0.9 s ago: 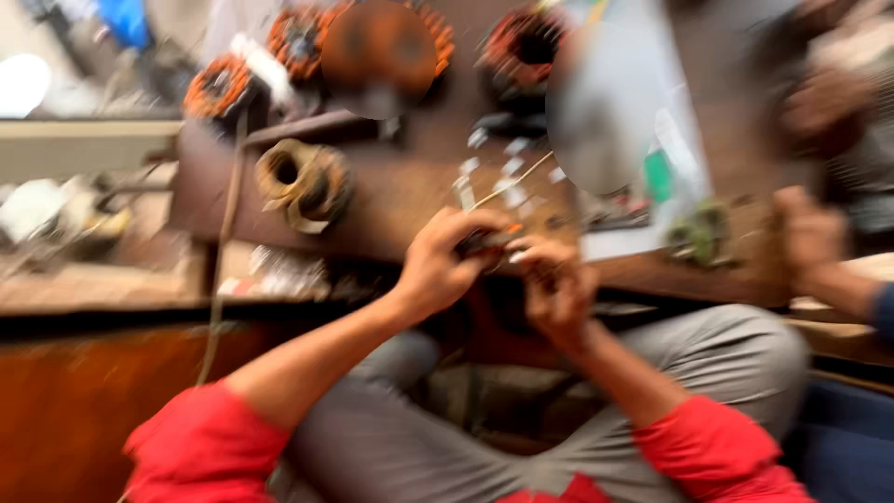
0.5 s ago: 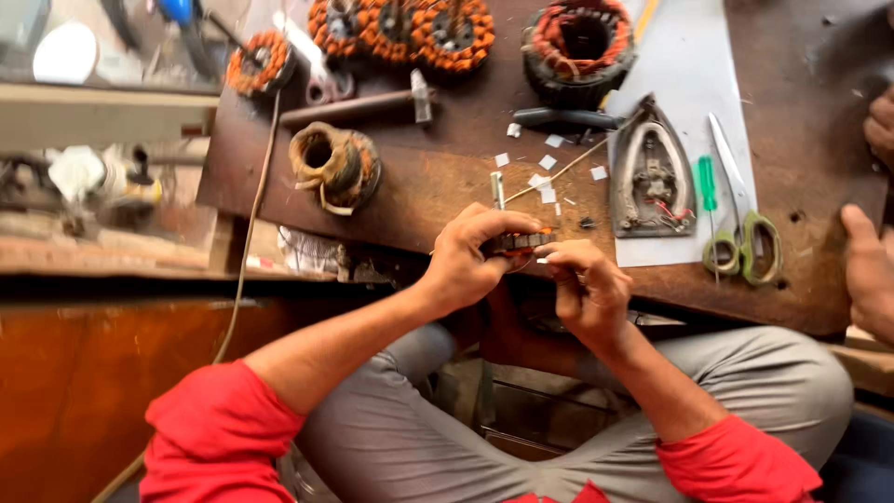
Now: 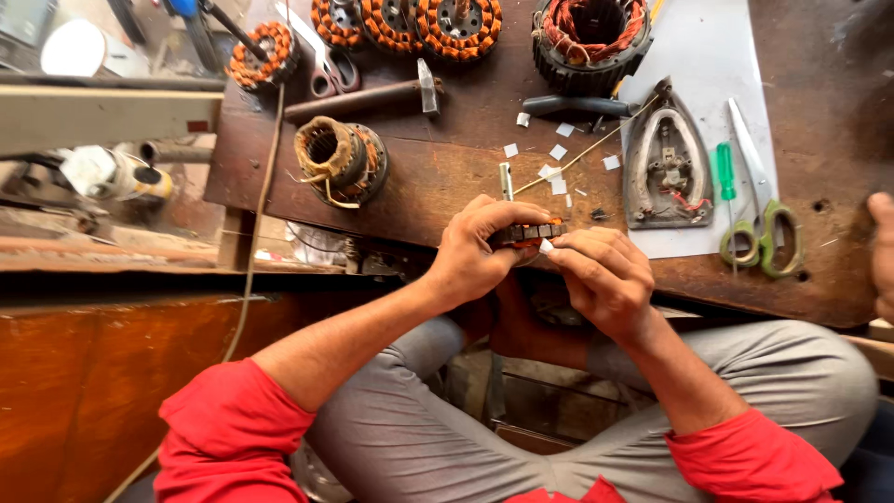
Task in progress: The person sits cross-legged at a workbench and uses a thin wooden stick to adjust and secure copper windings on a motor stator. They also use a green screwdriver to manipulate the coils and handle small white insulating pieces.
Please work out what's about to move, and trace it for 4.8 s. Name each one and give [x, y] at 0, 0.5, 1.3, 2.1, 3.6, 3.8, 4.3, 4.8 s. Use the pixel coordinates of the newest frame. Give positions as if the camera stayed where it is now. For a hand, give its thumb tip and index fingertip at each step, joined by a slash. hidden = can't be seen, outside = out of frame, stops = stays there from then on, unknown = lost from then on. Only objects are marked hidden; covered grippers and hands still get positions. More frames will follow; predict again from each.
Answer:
stator with orange copper windings and steel shaft: [527, 235] [525, 236] [530, 237] [534, 220] [546, 218] [494, 230] [531, 221] [520, 231]
small white insulating piece: [546, 247] [543, 243] hidden [555, 230] hidden [525, 225] [558, 215] [550, 225]
left hand: [526, 248]/[540, 219] [530, 256]/[532, 222] [530, 254]/[537, 225] [540, 236]/[548, 205] [554, 231]/[562, 200] [518, 233]/[533, 200] [531, 234]/[544, 206] [525, 236]/[538, 207]
right hand: [555, 254]/[552, 252] [556, 259]/[554, 245] [546, 266]/[540, 243] [572, 274]/[559, 244] [576, 246]/[568, 218] [533, 255]/[520, 223] [557, 253]/[543, 221] [563, 260]/[540, 231]

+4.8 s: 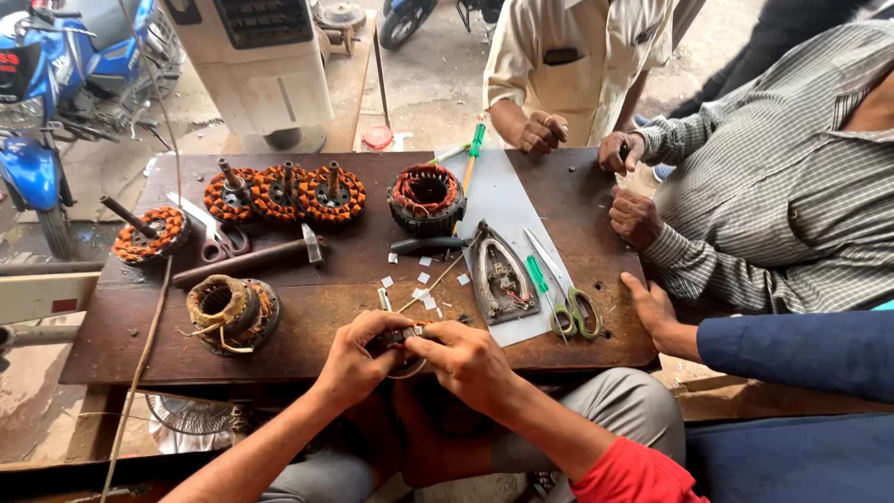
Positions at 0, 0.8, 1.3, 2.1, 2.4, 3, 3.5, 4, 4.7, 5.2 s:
stator with orange copper windings and steel shaft: [397, 342] [400, 346] [406, 339] [410, 335] [412, 334] [394, 341] [388, 341] [368, 305] stops
left hand: [403, 347]/[408, 320] [416, 377]/[401, 347] [420, 369]/[406, 341] [419, 370]/[415, 342] [417, 361]/[413, 336] [403, 400]/[327, 315] [305, 318]/[219, 279] [272, 302]/[210, 276] [149, 383]/[198, 369] [227, 264]/[270, 250]
right hand: [435, 358]/[410, 336] [426, 369]/[421, 338] [425, 363]/[423, 334] [427, 361]/[422, 335] [425, 360]/[424, 333] [414, 326]/[407, 313] [391, 382]/[414, 305] [379, 353]/[414, 279] [433, 349]/[437, 336] [594, 293]/[600, 290]

